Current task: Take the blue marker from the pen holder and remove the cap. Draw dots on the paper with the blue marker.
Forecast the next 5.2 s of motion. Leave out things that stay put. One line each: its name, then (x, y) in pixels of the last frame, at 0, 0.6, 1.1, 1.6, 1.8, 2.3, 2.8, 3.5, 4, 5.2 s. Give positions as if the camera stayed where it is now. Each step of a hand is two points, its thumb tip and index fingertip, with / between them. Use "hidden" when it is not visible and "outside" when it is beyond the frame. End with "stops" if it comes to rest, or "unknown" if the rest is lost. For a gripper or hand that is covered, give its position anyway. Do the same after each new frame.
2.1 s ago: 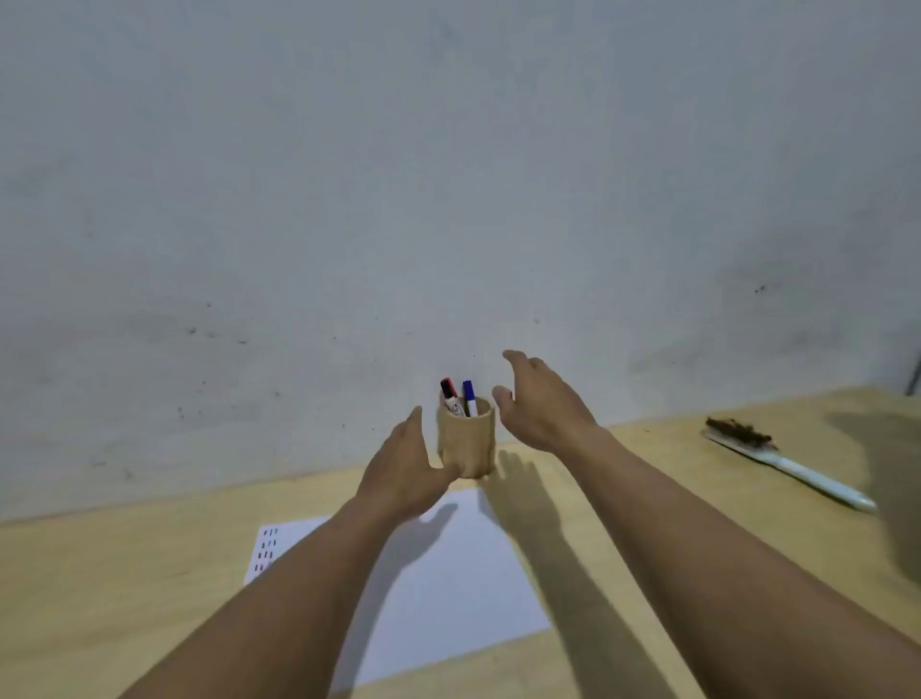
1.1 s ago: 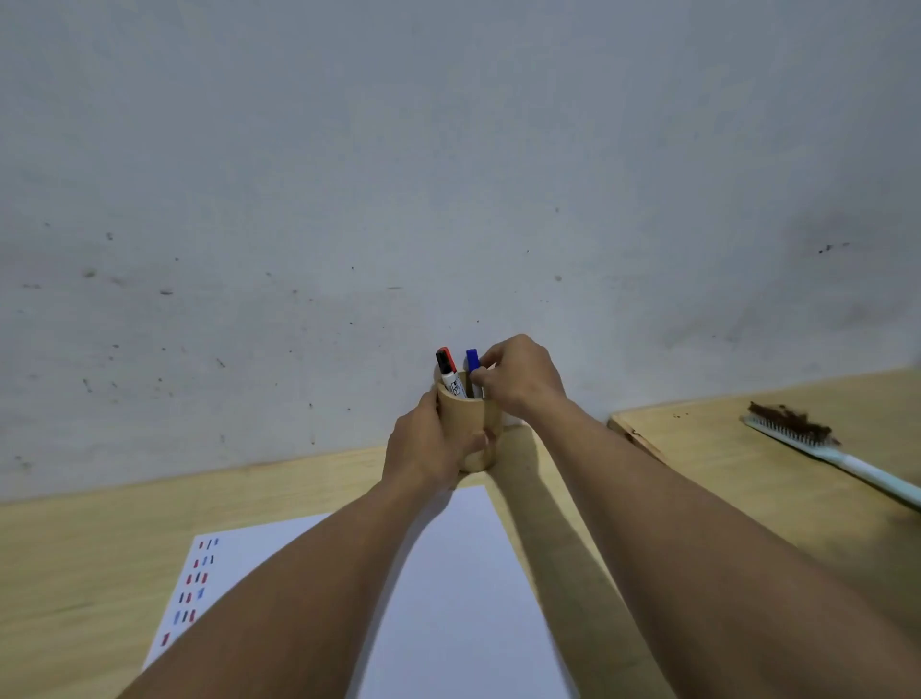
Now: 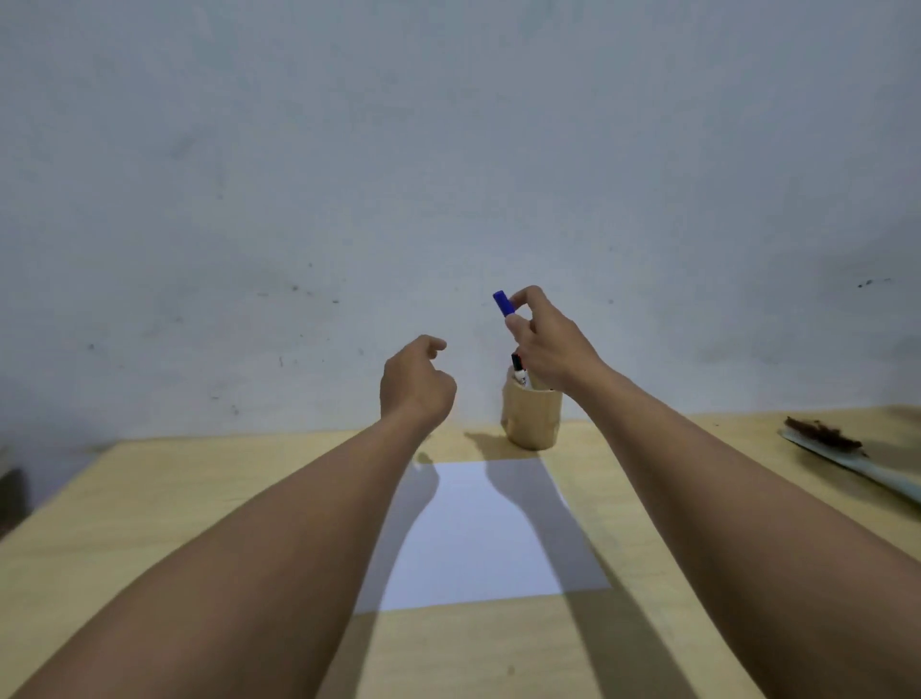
blue marker: (515, 329) (383, 366) (429, 338) (418, 362) (410, 379) (391, 407) (384, 426) (346, 533) (356, 535) (356, 535)
blue marker cap: (504, 303) (360, 356) (382, 348) (358, 377) (328, 415) (302, 496) (298, 509) stops
left hand: (425, 380)/(440, 344) (350, 346)/(360, 350) (374, 345)/(384, 348) (348, 367)/(356, 380) (321, 410)/(314, 416) (290, 508)/(301, 489) (273, 540)/(275, 508) (282, 619)/(296, 556) stops
right hand: (514, 312)/(510, 310) (393, 369)/(395, 354) (398, 331)/(398, 341) (392, 361)/(387, 364) (379, 382)/(372, 381) (359, 422)/(357, 424) (358, 445)/(351, 450) (319, 551)/(324, 569) (330, 553)/(343, 572) (332, 550)/(338, 569)

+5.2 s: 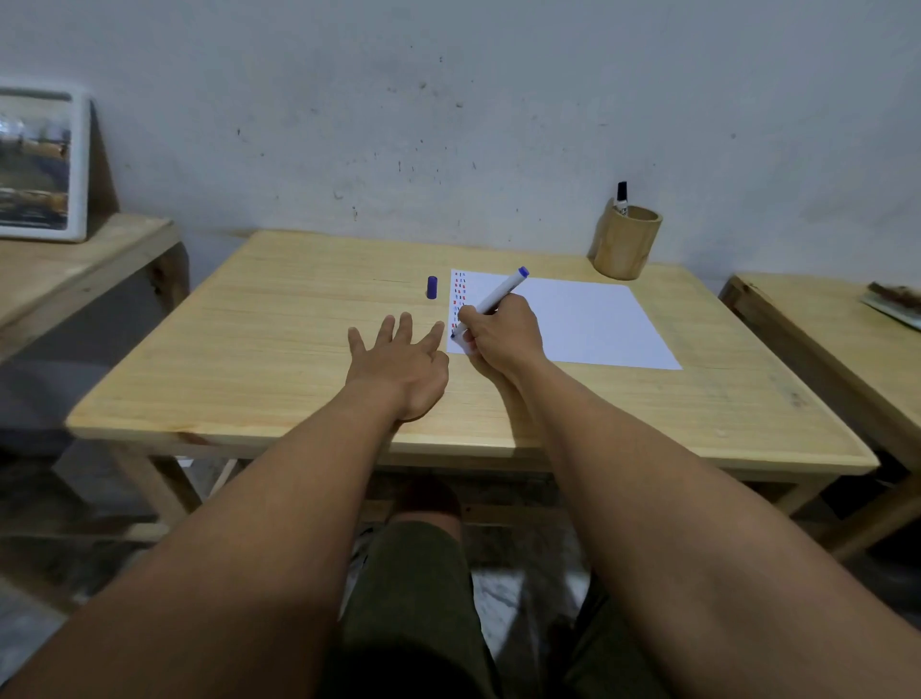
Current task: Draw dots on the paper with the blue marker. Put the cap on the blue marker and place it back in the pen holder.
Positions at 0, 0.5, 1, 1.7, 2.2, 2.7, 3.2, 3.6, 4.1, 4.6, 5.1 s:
blue marker: (492, 300) (493, 300) (494, 300) (509, 279) (525, 252) (541, 222) (554, 198) (564, 191) (603, 185) (675, 177) (659, 177)
blue marker cap: (432, 287) (432, 287) (432, 287) (432, 287) (451, 253) (472, 216) (516, 186) (542, 169) (588, 141) (678, 136) (669, 143)
left hand: (435, 349)/(437, 315) (435, 349)/(437, 315) (433, 349)/(436, 316) (427, 323)/(421, 304) (423, 286)/(437, 278) (463, 204)/(469, 200) (500, 180)/(514, 177) (529, 151)/(542, 149) (583, 129)/(575, 103) (614, 206)/(582, 162) (636, 249)/(613, 228)
right hand: (469, 312)/(473, 326) (469, 312)/(471, 326) (470, 311)/(473, 329) (479, 287)/(483, 290) (515, 251)/(508, 261) (541, 220)/(534, 222) (560, 195)/(560, 198) (575, 197)/(573, 195) (603, 185)/(600, 183) (673, 179)/(675, 175) (660, 180)/(660, 181)

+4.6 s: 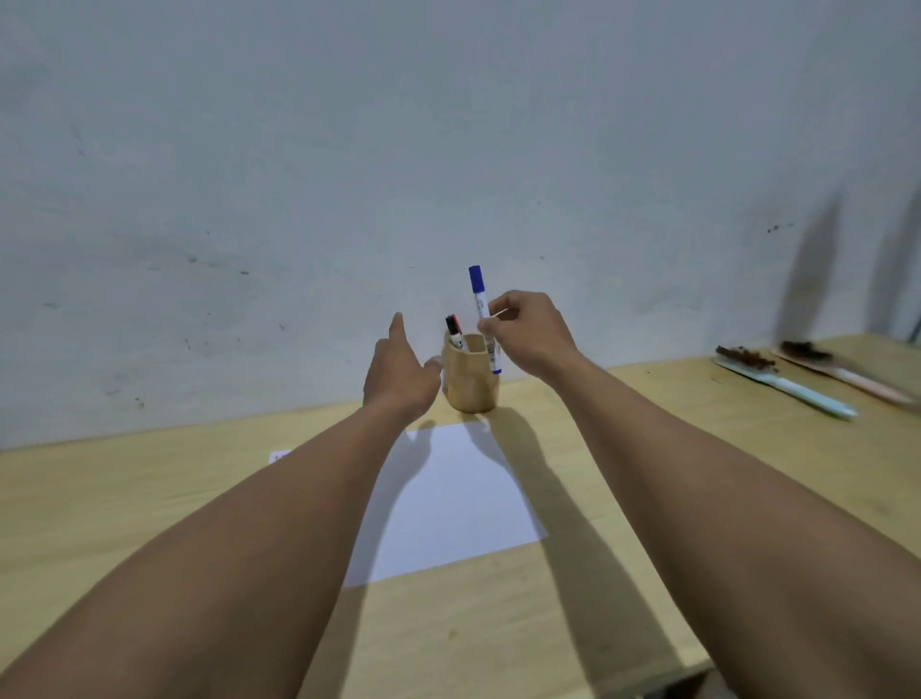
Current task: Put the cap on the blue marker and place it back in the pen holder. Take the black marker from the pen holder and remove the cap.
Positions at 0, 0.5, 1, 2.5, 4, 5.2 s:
blue marker: (485, 317) (482, 307) (473, 329) hidden hidden (467, 344)
blue marker cap: (476, 278) (483, 275) (470, 314) hidden hidden (461, 334)
black marker: (458, 337) (458, 337) (458, 337) (462, 342) (417, 317) (346, 317)
black marker cap: (452, 326) (452, 326) (452, 326) (457, 331) (377, 292) (271, 329)
left hand: (436, 353)/(393, 311) (481, 381)/(456, 360) (481, 383)/(459, 363) (484, 383)/(459, 362) (336, 278)/(352, 293) (272, 337)/(275, 328)
right hand: (484, 320)/(485, 315) (484, 310)/(485, 311) (478, 343)/(490, 337) (468, 327)/(453, 329) (391, 296)/(385, 300) (304, 307)/(303, 319)

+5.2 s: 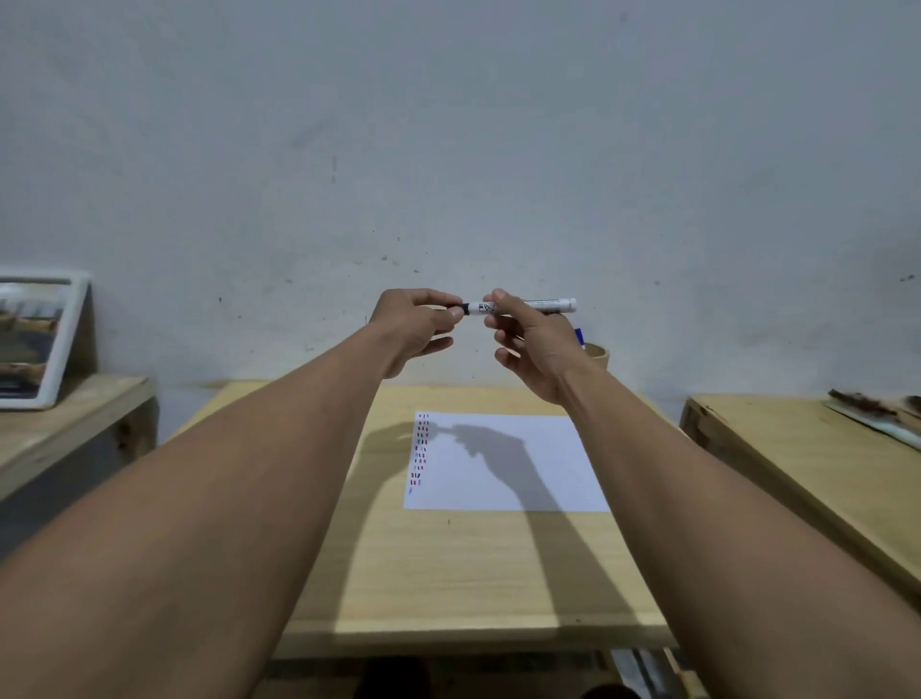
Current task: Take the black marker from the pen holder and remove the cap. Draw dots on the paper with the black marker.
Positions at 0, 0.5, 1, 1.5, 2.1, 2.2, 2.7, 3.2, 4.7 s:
black marker: (515, 307) (518, 332) (504, 366) (487, 381) (465, 430) (464, 441) (458, 453) (457, 453) (497, 393)
black marker cap: (463, 308) (431, 356) (389, 434) (390, 457) (390, 457) (390, 457) (390, 457) (390, 457) (422, 401)
left hand: (460, 316)/(462, 309) (427, 354)/(428, 356) (388, 440)/(395, 437) (379, 457)/(383, 434) (396, 511)/(395, 474) (395, 513)/(395, 474) (392, 517)/(395, 474) (392, 518)/(395, 474) (412, 397)/(421, 390)
right hand: (490, 296)/(483, 305) (497, 329)/(485, 329) (468, 369)/(469, 373) (452, 386)/(449, 392) (432, 450)/(435, 459) (432, 459)/(438, 470) (427, 467)/(432, 486) (429, 471)/(432, 486) (492, 387)/(484, 399)

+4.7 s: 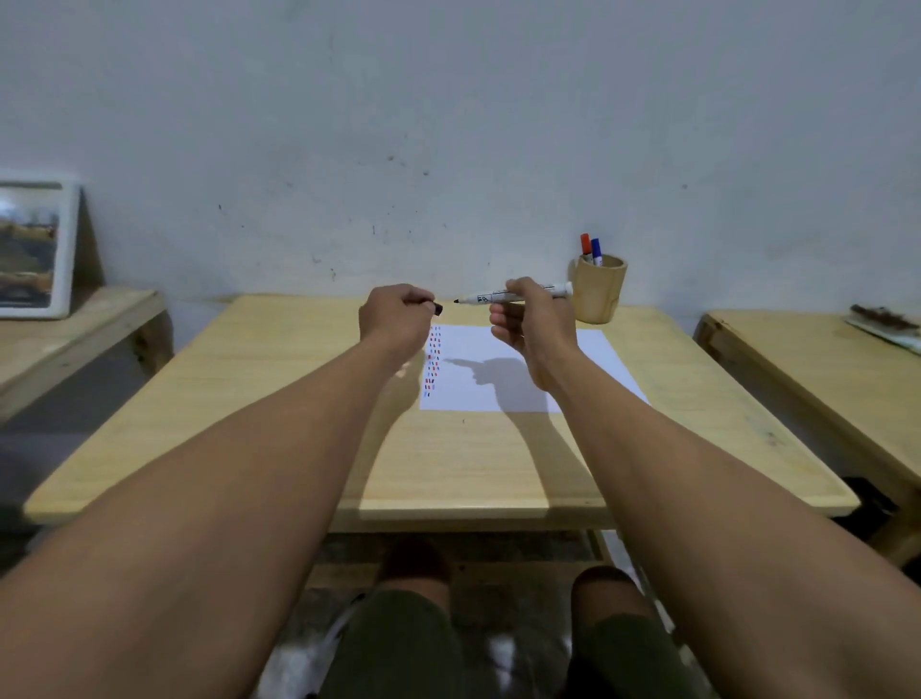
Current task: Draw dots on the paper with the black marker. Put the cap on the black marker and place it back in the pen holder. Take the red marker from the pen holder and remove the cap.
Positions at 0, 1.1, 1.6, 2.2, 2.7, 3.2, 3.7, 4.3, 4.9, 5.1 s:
black marker: (512, 295) (548, 256) (539, 268) (581, 264) (631, 222) (614, 240) (610, 252) hidden hidden hidden
black marker cap: (435, 307) (497, 237) (513, 239) (565, 218) (647, 186) (618, 217) (611, 241) hidden hidden hidden
red marker: (587, 255) (587, 255) (587, 255) (587, 255) (587, 255) (587, 255) (587, 255) (598, 248) (605, 222) (583, 240)
red marker cap: (586, 244) (586, 244) (586, 244) (586, 244) (586, 244) (586, 244) (586, 244) (598, 228) (609, 185) (572, 194)
left hand: (425, 302)/(434, 295) (489, 227)/(495, 220) (509, 227)/(519, 224) (564, 214)/(553, 192) (593, 281)/(560, 248) (619, 282)/(592, 268) (613, 281)/(590, 271) (607, 288)/(589, 274) (555, 261)/(558, 242) (532, 222)/(540, 216)
right hand: (507, 290)/(499, 301) (549, 246)/(553, 258) (546, 273)/(542, 286) (578, 261)/(575, 269) (629, 224)/(629, 221) (616, 256)/(618, 262) (611, 259)/(619, 242) (602, 236)/(596, 244) (610, 192)/(607, 198) (580, 203)/(576, 214)

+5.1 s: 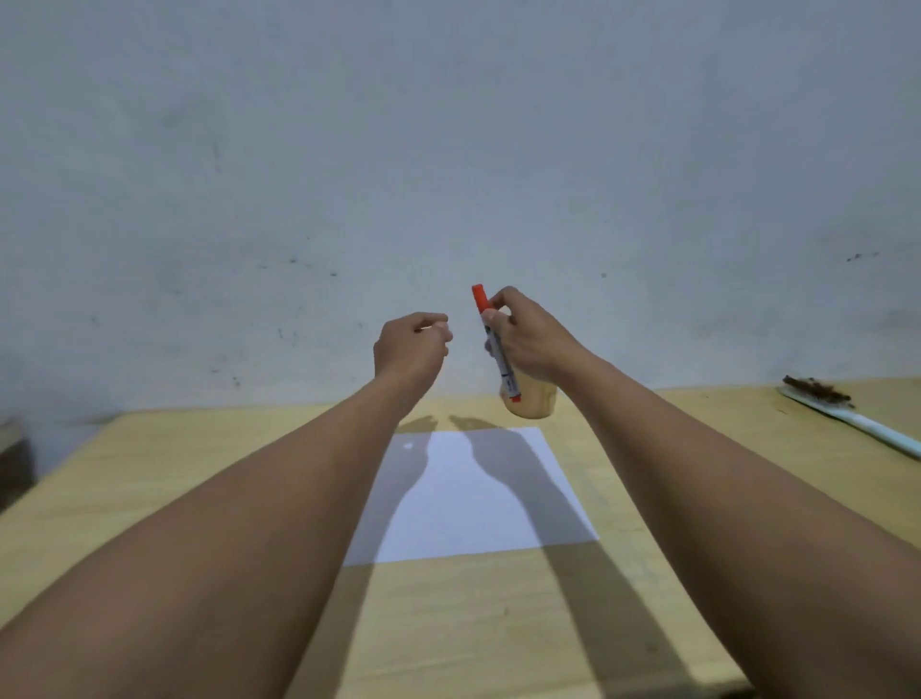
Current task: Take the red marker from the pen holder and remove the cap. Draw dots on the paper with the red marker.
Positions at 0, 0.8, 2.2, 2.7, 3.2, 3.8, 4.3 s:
red marker: (497, 344) (415, 330) (397, 399) (392, 446) (368, 499) (369, 499) (386, 489)
red marker cap: (481, 297) (361, 334) (303, 491) (292, 500) stops
left hand: (440, 328)/(450, 319) (355, 330)/(357, 331) (283, 498)/(295, 478) (277, 530)/(272, 493) (291, 563)/(305, 517) stops
right hand: (489, 306)/(488, 316) (477, 276)/(394, 325) (363, 398)/(360, 401) (353, 457)/(356, 463) (340, 515)/(348, 536) (344, 519)/(351, 538) (353, 504)/(357, 522)

